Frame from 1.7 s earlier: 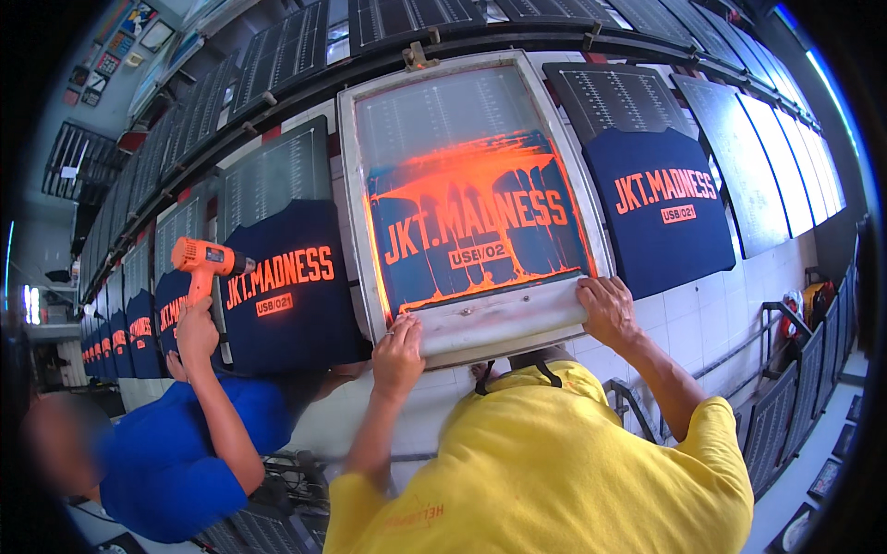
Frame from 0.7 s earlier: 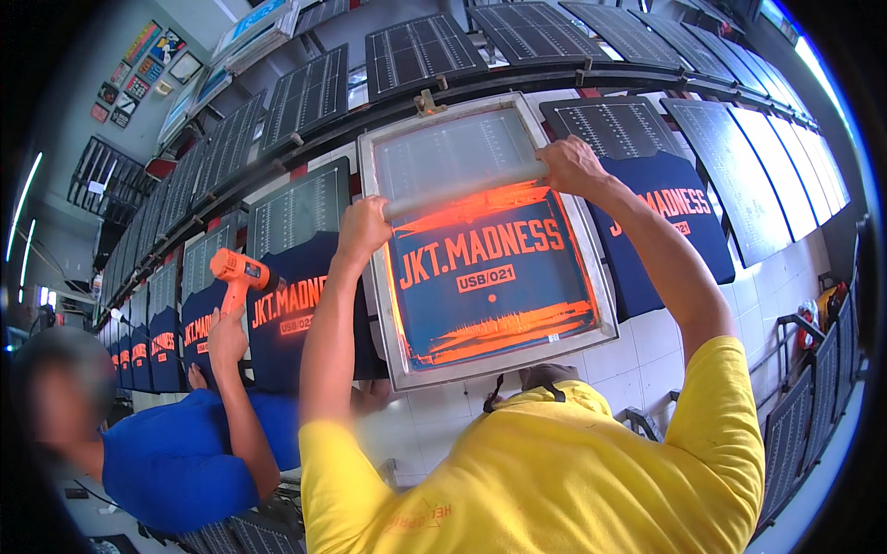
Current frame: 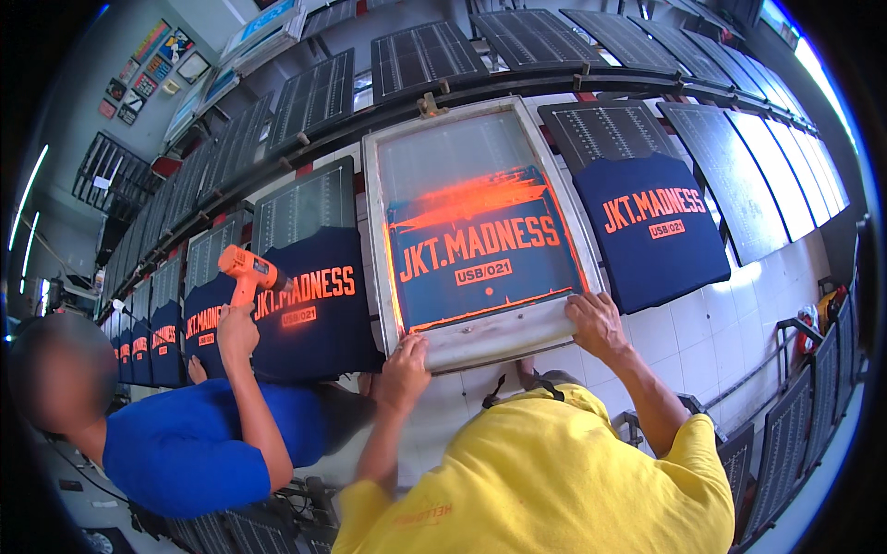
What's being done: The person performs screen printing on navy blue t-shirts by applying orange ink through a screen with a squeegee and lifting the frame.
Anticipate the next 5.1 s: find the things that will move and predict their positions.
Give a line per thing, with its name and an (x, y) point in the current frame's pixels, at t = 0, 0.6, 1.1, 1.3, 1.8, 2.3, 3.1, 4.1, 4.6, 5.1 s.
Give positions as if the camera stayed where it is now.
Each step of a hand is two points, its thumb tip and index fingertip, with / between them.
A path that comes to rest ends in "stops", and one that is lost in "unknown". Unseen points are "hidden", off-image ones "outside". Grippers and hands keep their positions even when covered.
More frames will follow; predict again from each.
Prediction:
screen printing frame with orange ink: (475, 226) (475, 226) (474, 225) (473, 225) (476, 226) (477, 226) (633, 200) stops
wide metal squeegee: (496, 334) (498, 343) (498, 343) (498, 347) (501, 345) (501, 341) (667, 306) (671, 295) stops
left hand: (416, 361)/(423, 342) (415, 363)/(401, 339) (380, 343)/(379, 346) (375, 346)/(378, 350) (376, 341)/(383, 345) (370, 333)/(377, 333) (553, 306)/(553, 308) (562, 291)/(561, 302) (560, 296)/(557, 305) (568, 295)/(560, 310)
right hand: (577, 324)/(573, 312) (589, 311)/(594, 289) (599, 286)/(595, 286) (598, 285)/(596, 289) (596, 281)/(594, 278) (593, 277)/(591, 274) (720, 254)/(715, 247) (719, 245)/(715, 238) stops

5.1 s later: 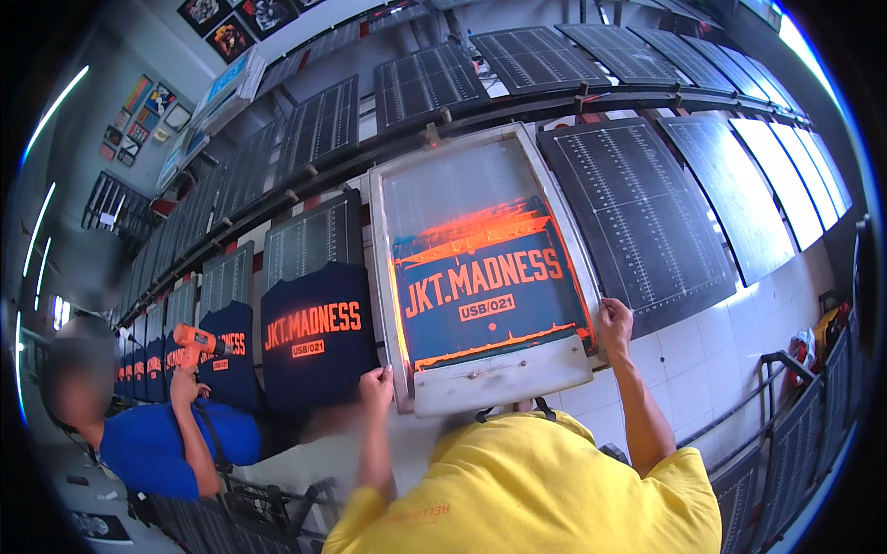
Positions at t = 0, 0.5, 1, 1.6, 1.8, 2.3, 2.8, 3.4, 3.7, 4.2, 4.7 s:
wide metal squeegee: (503, 377) (503, 377) (501, 369) (498, 302) (484, 249) (477, 237) (483, 282) (492, 249) (489, 245) (514, 364) (514, 370)
left hand: (390, 365)/(387, 376) (394, 357)/(391, 372) (459, 415)/(471, 422) (507, 392)/(516, 405) (507, 393)/(511, 409) (503, 395)/(507, 415) (506, 396)/(508, 415) (501, 395)/(504, 414) (501, 399)/(503, 417) (500, 395)/(503, 413) (499, 411)/(502, 415)
right hand: (604, 306)/(602, 301) (609, 299)/(610, 290) (547, 387)/(521, 364) (520, 306)/(515, 294) (510, 256)/(503, 242) (499, 239)/(492, 226) (502, 282)/(498, 275) (516, 255)/(513, 243) (511, 252)/(511, 243) (541, 382)/(532, 358) (538, 383)/(542, 354)

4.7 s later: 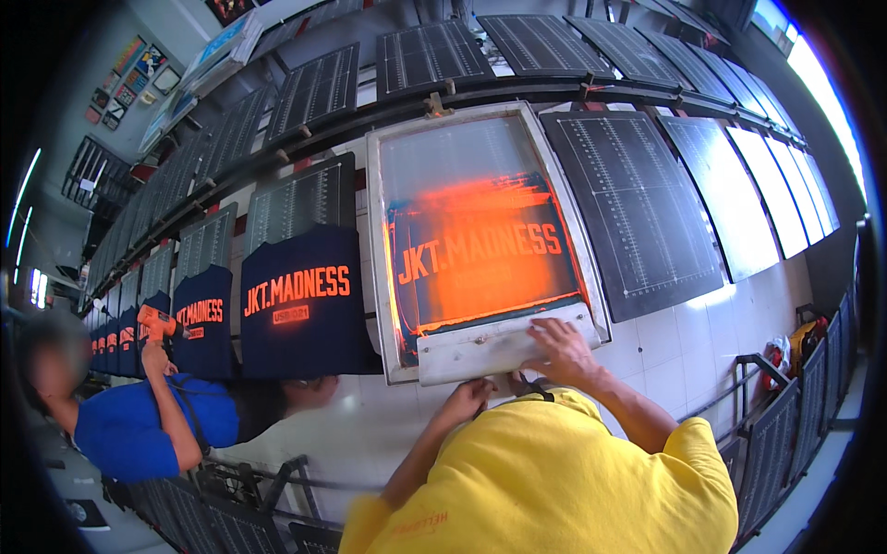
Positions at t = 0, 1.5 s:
left hand: (489, 387)/(491, 392) (424, 385)/(416, 359)
right hand: (532, 358)/(537, 328) (586, 349)/(581, 315)

